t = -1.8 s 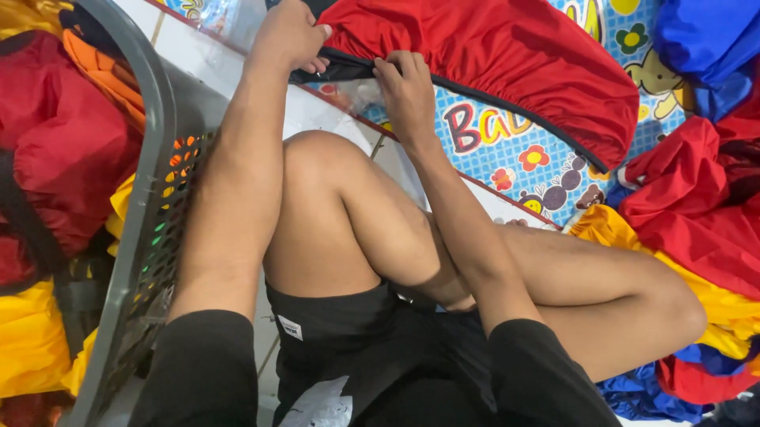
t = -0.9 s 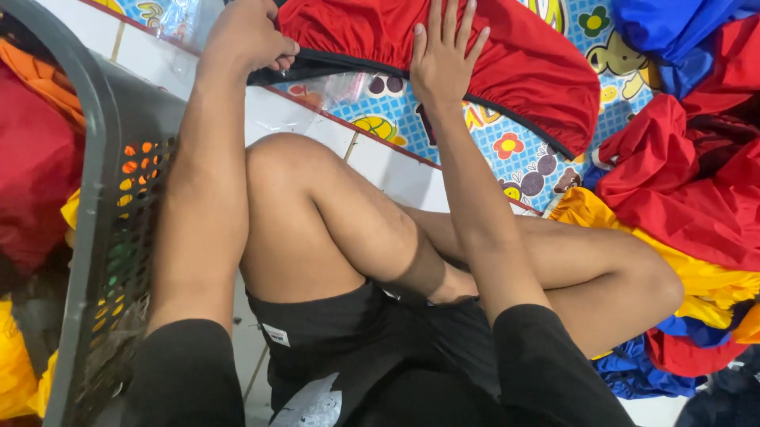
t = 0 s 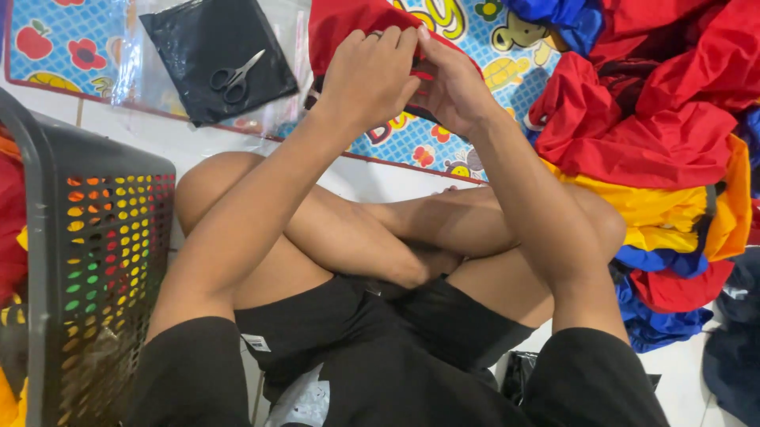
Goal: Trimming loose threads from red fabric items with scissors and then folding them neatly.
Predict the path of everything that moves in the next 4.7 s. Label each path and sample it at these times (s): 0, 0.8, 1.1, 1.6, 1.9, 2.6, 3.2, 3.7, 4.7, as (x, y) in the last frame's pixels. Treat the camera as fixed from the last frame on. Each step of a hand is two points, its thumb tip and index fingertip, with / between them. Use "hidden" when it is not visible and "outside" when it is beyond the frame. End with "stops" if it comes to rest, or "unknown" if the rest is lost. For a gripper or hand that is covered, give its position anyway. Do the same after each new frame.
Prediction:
red fabric cover with black elastic trim: (380, 24) (393, 62) (405, 76) (382, 79) (383, 80) (393, 88) stops
left hand: (414, 75)/(408, 36) (372, 131)/(342, 100) (376, 138)/(345, 103) (356, 146)/(352, 115) (408, 148)/(396, 114) (409, 152)/(394, 116) (407, 154)/(395, 116) (408, 155)/(394, 117) (402, 130)/(405, 130)
right hand: (428, 32)/(399, 45) (436, 93)/(440, 88) (469, 115)/(480, 103) (440, 115)/(449, 112) (443, 114)/(453, 106) (465, 127)/(473, 123) (464, 123)/(477, 120) (463, 126)/(475, 125) (442, 116)/(449, 118)

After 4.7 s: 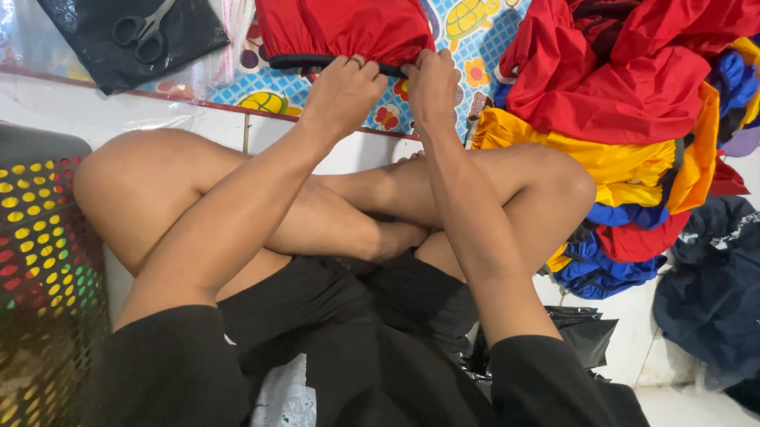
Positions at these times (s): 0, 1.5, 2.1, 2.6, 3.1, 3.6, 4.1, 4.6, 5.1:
red fabric cover with black elastic trim: (344, 28) (352, 30) (358, 19) (411, 126) (340, 96) (339, 77) (365, 102) (357, 97) (480, 120)
left hand: (361, 85)/(365, 84) (368, 71)/(372, 54) (379, 61)/(381, 52) (397, 122)/(414, 90) (411, 138)/(414, 121) (409, 122)/(415, 94) (417, 135)/(417, 110) (412, 128)/(413, 112) (387, 133)/(416, 90)
right hand: (408, 67)/(416, 70) (402, 74)/(400, 70) (418, 69)/(416, 57) (441, 114)/(455, 81) (421, 133)/(414, 123) (427, 125)/(468, 92) (447, 121)/(453, 99) (440, 128)/(445, 102) (572, 122)/(600, 136)

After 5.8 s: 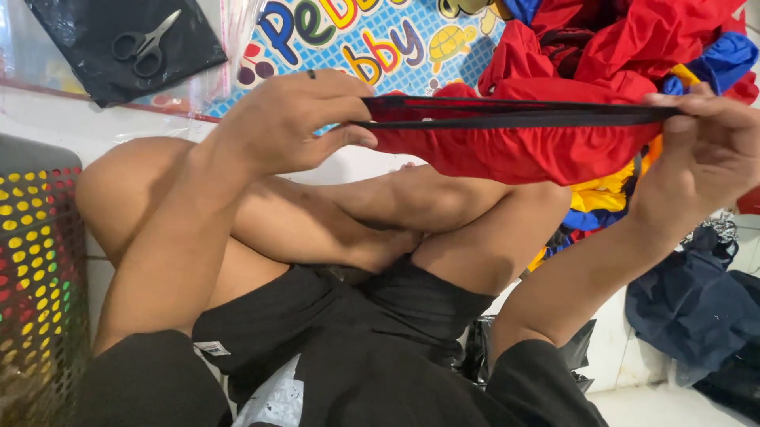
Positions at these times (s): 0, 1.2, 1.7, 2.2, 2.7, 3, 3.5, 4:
red fabric cover with black elastic trim: (511, 140) (442, 121) (438, 122) (392, 83) (388, 20) (369, 25) (396, 15) (370, 35)
left hand: (363, 140)/(362, 121) (309, 93)/(339, 83) (318, 95)/(312, 79) (299, 32)/(306, 23) (287, 16)/(298, 11) (268, 24)/(281, 12) (290, 14)/(299, 4) (325, 53)/(317, 48)
right hand: (672, 110)/(692, 109) (572, 116)/(582, 106) (570, 120)/(581, 111) (509, 85)/(508, 72) (451, 59)/(449, 55) (422, 90)/(423, 83) (457, 68)/(459, 59) (389, 127)/(389, 123)

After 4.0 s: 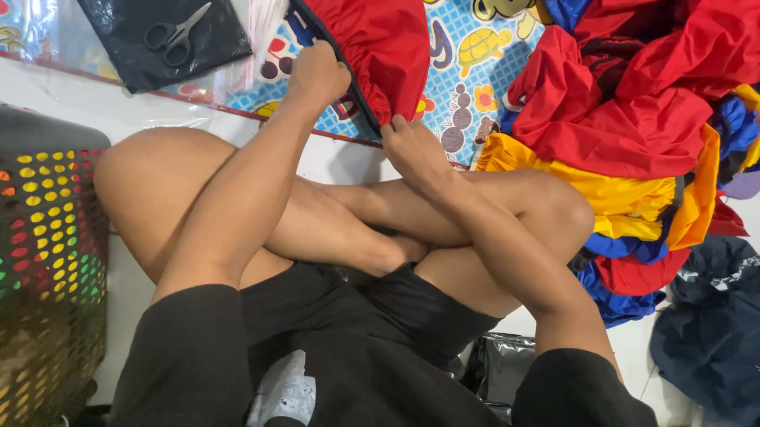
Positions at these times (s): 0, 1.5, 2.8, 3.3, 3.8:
red fabric cover with black elastic trim: (380, 47) (388, 69) (392, 72) (402, 71) (399, 67)
left hand: (335, 62)/(327, 57) (347, 68)/(336, 52) (346, 70)/(337, 54) (360, 75)/(349, 64) (356, 69)/(347, 54)
right hand: (394, 141)/(395, 136) (431, 61)/(425, 70) (426, 91)/(402, 106) (414, 101)/(392, 109) (400, 101)/(418, 93)

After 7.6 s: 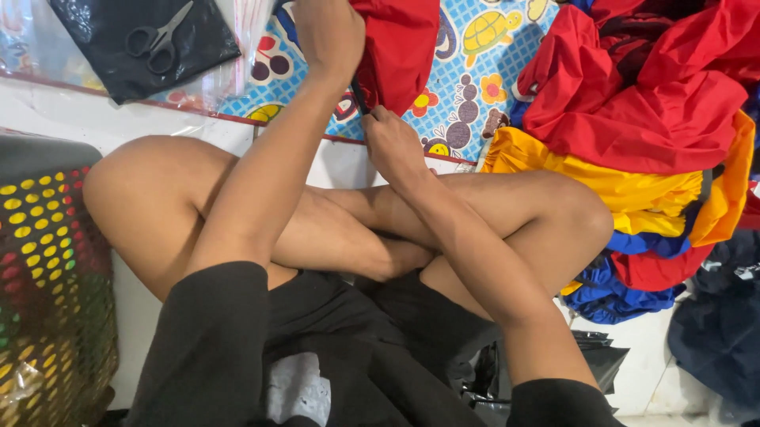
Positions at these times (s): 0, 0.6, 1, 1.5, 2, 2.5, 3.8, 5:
red fabric cover with black elastic trim: (394, 42) (393, 35) (390, 24) (385, 14) outside outside outside (397, 24)
right hand: (373, 130)/(370, 125) (384, 124)/(378, 104) (445, 20)/(439, 36) (436, 4)/(438, 18) outside outside (431, 38)/(433, 48) (425, 84)/(419, 92)

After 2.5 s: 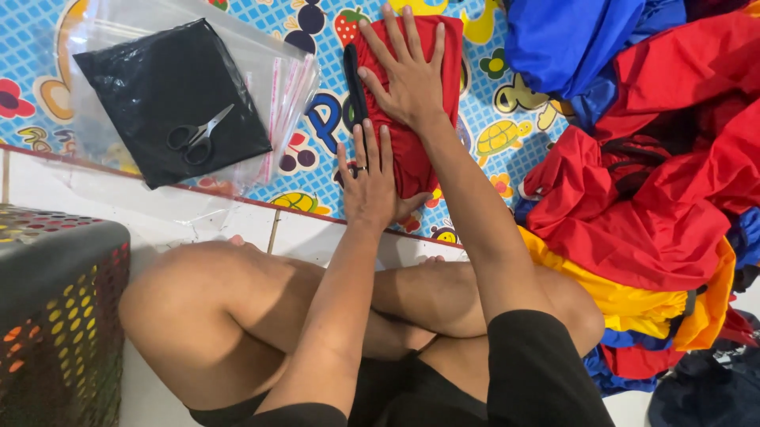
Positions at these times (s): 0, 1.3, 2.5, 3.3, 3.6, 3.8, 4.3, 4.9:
red fabric cover with black elastic trim: (410, 113) (409, 103) (417, 135) (418, 127) (406, 120) (411, 110) (409, 101) (411, 112)
left hand: (430, 194)/(380, 129) (429, 181)/(386, 128) (396, 191)/(387, 118) (402, 211)/(385, 125) (402, 214)/(382, 125) (400, 217)/(382, 127) (394, 217)/(382, 126) (392, 217)/(381, 128)
right hand: (359, 68)/(364, 22) (446, 145)/(447, 150) (441, 187)/(435, 191) (464, 164)/(467, 171) (419, 123)/(440, 87) (435, 101)/(455, 65) (430, 58)/(446, 18) (385, 72)/(386, 34)

